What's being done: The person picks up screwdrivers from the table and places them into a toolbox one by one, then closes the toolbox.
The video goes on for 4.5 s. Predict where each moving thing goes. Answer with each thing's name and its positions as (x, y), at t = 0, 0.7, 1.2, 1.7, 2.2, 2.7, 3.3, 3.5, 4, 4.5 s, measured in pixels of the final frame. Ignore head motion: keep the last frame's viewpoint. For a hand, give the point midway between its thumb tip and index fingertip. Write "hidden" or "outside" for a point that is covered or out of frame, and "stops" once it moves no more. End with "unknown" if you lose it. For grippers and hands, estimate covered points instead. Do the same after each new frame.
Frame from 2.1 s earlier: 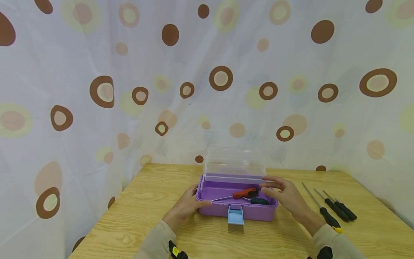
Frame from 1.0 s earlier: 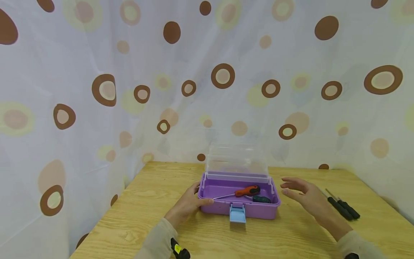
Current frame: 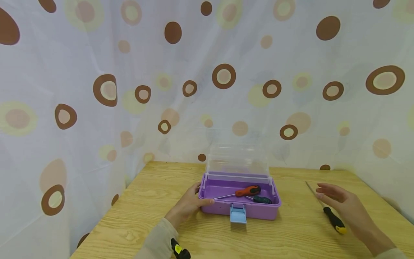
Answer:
long black and yellow screwdriver: (328, 212) (328, 212) (328, 212) (327, 211) (326, 210) (326, 208) (329, 202) (329, 200) (328, 192) (329, 187)
right hand: (317, 187) (325, 191) (325, 199) (323, 209) (324, 210) (326, 208) (332, 200) (333, 198) (330, 192) (332, 188)

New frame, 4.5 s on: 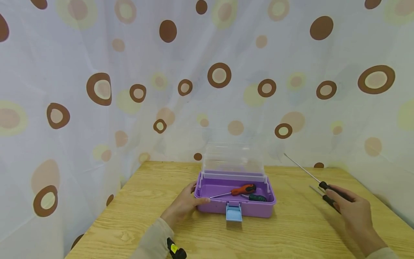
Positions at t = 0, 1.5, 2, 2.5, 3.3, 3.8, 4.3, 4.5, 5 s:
long black and yellow screwdriver: (323, 185) (288, 182) (273, 181) (260, 185) hidden hidden hidden hidden hidden
right hand: (326, 186) (293, 179) (281, 177) (267, 179) (255, 180) (256, 180) (258, 180) (259, 180) (267, 181)

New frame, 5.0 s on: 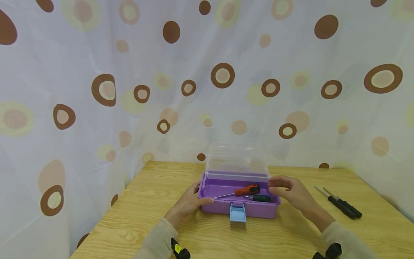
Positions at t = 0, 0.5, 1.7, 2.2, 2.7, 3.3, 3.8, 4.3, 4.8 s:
right hand: (271, 182) (280, 181) (319, 186) (333, 187) (337, 197) (338, 204) (341, 207) (342, 204) (343, 200)

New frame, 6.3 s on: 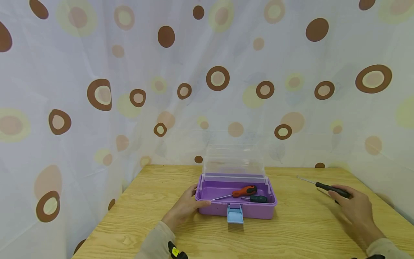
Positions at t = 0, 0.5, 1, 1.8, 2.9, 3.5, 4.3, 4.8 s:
black-handled screwdriver: (324, 186) (320, 184) (310, 180) (285, 177) (270, 171) (259, 169) (247, 171) (247, 170)
right hand: (330, 186) (325, 184) (314, 180) (292, 174) (277, 168) (267, 166) (255, 167) (255, 164)

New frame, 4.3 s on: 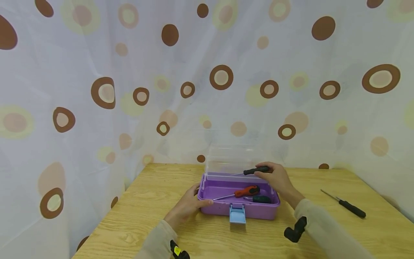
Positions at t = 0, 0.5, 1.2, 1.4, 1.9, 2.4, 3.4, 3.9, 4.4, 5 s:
right hand: (258, 167) (258, 164) (262, 163) (264, 163) (269, 162) (277, 161) (301, 168) (314, 172) (330, 177) (343, 186)

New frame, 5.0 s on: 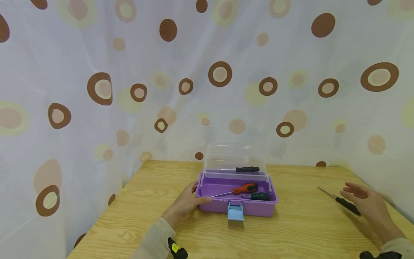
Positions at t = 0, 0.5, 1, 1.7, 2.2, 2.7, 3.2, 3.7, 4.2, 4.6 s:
slim black-handled screwdriver: (341, 201) (341, 201) (341, 201) (341, 202) (341, 201) (341, 201) (341, 201) (342, 197) (342, 194) (344, 191)
right hand: (340, 184) (343, 192) (341, 198) (341, 202) (340, 202) (343, 201) (344, 199) (346, 196) (347, 192) (349, 189)

